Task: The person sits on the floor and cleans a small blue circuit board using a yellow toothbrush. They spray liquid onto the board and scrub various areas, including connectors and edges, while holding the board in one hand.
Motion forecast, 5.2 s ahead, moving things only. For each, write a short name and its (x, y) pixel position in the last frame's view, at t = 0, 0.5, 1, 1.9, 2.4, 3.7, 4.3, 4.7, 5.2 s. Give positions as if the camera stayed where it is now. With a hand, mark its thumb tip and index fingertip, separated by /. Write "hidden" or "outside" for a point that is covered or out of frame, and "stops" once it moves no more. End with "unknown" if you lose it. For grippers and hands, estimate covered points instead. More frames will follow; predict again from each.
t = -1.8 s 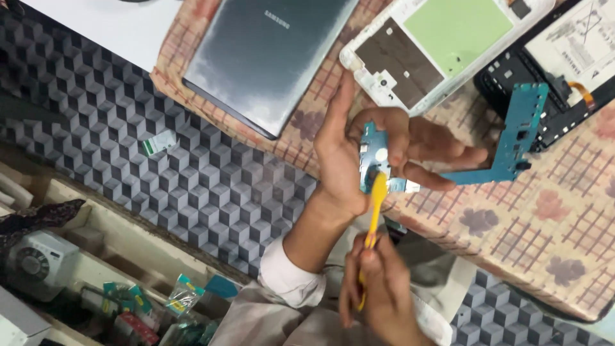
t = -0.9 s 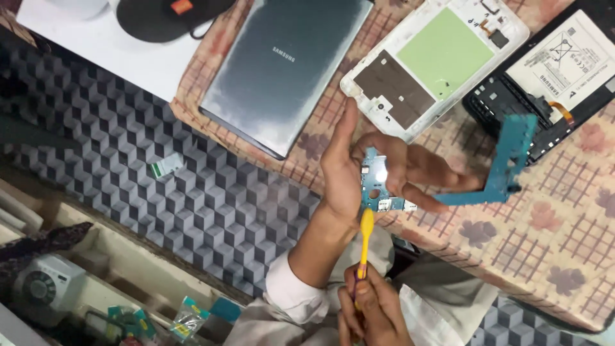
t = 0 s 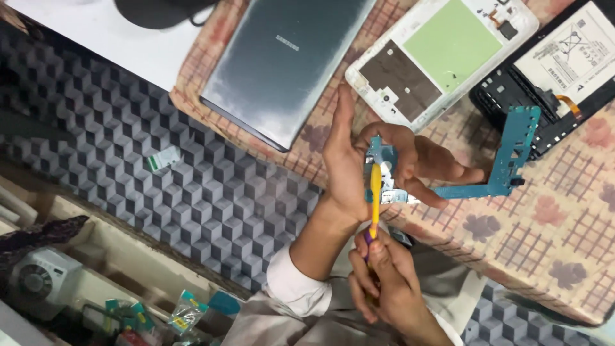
blue U-shaped circuit board: (452, 192) (455, 193) (454, 191) (448, 189) (446, 186) (453, 198) (447, 200) (457, 201) (461, 200)
yellow toothbrush: (373, 234) (368, 260) (380, 234) (382, 263) (394, 248) (387, 252) (396, 241) (387, 234) (394, 237)
left hand: (337, 96)/(395, 172) (328, 89)/(390, 175) (333, 99)/(392, 173) (347, 93)/(390, 174) (349, 91)/(386, 181) (348, 88)/(392, 187) (374, 106)/(405, 173) (341, 92)/(399, 183) (338, 103)/(416, 186)
right hand: (376, 255)/(357, 269) (369, 256)/(354, 268) (380, 256)/(362, 266) (389, 270)/(370, 266) (396, 271)/(376, 272) (391, 256)/(375, 260) (402, 252)/(380, 257) (389, 244)/(374, 255) (398, 242)/(379, 254)

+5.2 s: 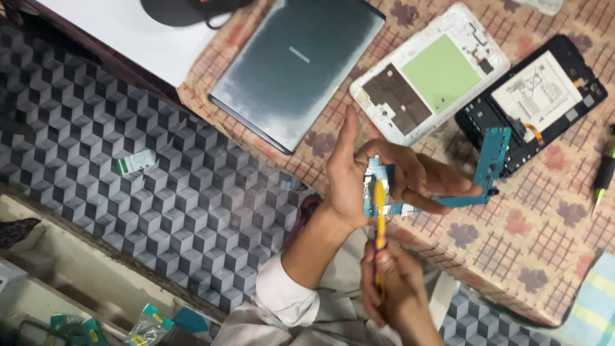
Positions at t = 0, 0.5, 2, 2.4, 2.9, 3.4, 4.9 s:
blue U-shaped circuit board: (450, 202) (443, 205) (468, 200) (447, 204) (470, 199) (452, 198) (450, 215)
yellow toothbrush: (381, 241) (377, 224) (368, 239) (373, 226) (378, 224) (372, 236) (372, 218)
left hand: (340, 114)/(411, 190) (357, 110)/(430, 180) (355, 117)/(460, 132) (351, 120)/(456, 126) (342, 124)/(448, 128) (338, 122)/(450, 127) (347, 116)/(450, 122)
right hand: (385, 246)/(367, 259) (382, 239)/(362, 250) (372, 246)/(354, 259) (372, 246)/(352, 261) (373, 250)/(353, 263) (366, 255)/(348, 263) (369, 240)/(352, 255)

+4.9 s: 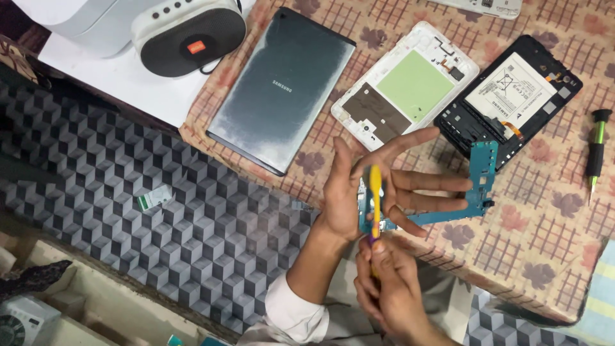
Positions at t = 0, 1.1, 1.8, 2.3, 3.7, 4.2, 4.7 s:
yellow toothbrush: (376, 230) (363, 246) (360, 250) (378, 239) (372, 253) (367, 268) (371, 250)
left hand: (333, 136)/(431, 132) (327, 143)/(421, 120) (323, 140)/(418, 122) (322, 140)/(421, 121) (331, 152)/(424, 137) stops
right hand: (374, 251)/(360, 267) (370, 251)/(356, 267) (369, 256)/(352, 269) (383, 256)/(368, 271) (381, 268)/(371, 293) stops

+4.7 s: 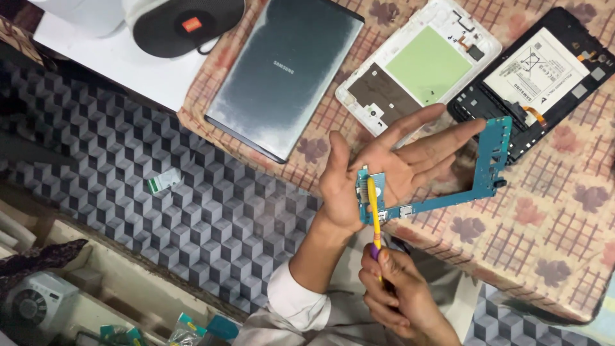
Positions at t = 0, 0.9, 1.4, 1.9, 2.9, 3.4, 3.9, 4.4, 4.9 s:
blue U-shaped circuit board: (439, 203) (435, 202) (426, 202) (420, 209) (425, 200) (427, 200) (430, 198) stops
yellow toothbrush: (377, 239) (370, 234) (363, 260) (365, 259) (371, 259) (377, 243) (375, 264) (379, 244) (382, 251)
left hand: (330, 137)/(435, 121) (327, 130)/(425, 115) (323, 116)/(401, 136) (309, 118)/(402, 138) (301, 119)/(389, 139) (322, 117)/(394, 144) (331, 118)/(393, 138) (328, 127)/(395, 149) (335, 141)/(394, 154)
right hand: (386, 257)/(378, 283) (380, 248)/(368, 272) (366, 267)/(355, 279) (371, 266)/(360, 284) (374, 256)/(363, 276) (384, 261)/(373, 277) (378, 263)/(366, 281) (382, 257)/(368, 275) (385, 253)/(372, 271)

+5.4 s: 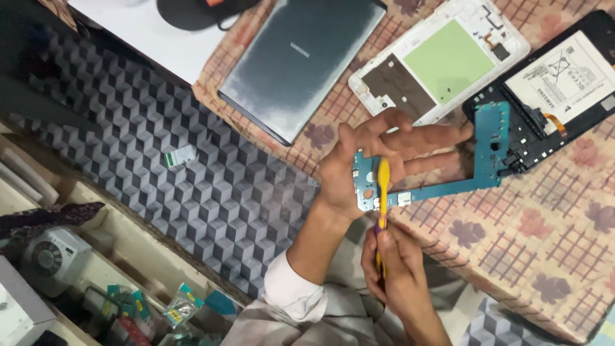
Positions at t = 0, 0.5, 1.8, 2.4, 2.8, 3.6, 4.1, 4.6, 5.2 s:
blue U-shaped circuit board: (438, 190) (443, 192) (446, 188) (451, 186) (449, 186) (440, 191) (436, 187) (434, 189) (441, 196)
yellow toothbrush: (381, 221) (362, 243) (380, 226) (381, 222) (381, 219) (385, 242) (382, 225) (377, 245) (363, 256)
left hand: (340, 125)/(405, 141) (348, 152)/(411, 148) (350, 143)/(390, 147) (345, 163)/(392, 155) (329, 148)/(389, 153) (327, 147)/(391, 156) (323, 151)/(391, 158) (330, 154)/(397, 160) (381, 145)/(388, 153)
right hand: (384, 241)/(370, 258) (368, 247)/(349, 263) (380, 243)/(365, 259) (382, 239)/(370, 255) (382, 240)/(367, 256) (386, 239)/(373, 257) (382, 238)/(366, 257) (382, 249)/(366, 264) (368, 258)/(359, 268)

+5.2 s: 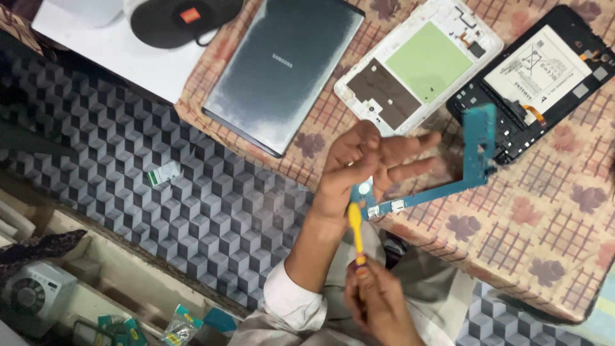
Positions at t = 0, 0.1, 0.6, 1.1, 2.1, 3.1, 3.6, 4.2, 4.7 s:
blue U-shaped circuit board: (430, 195) (427, 200) (448, 210) (451, 208) (417, 183) (423, 191) (426, 173) (424, 178) (420, 178)
yellow toothbrush: (360, 259) (419, 244) (481, 222) (495, 235) (366, 266) (396, 259) (386, 239) stops
left hand: (369, 150)/(376, 158) (378, 152)/(372, 153) (376, 186)/(380, 130) (383, 196)/(376, 150) (324, 115)/(358, 157) (365, 153)/(369, 146) (362, 147)/(365, 142) (365, 159)/(365, 147) (364, 167)/(356, 164)
right hand: (366, 260)/(357, 272) (411, 257)/(400, 263) (413, 221)/(439, 232) (425, 220)/(442, 248) (363, 268)/(354, 243) (397, 268)/(388, 262) (388, 263)/(379, 260) (391, 264)/(384, 260) (392, 260)/(382, 261)

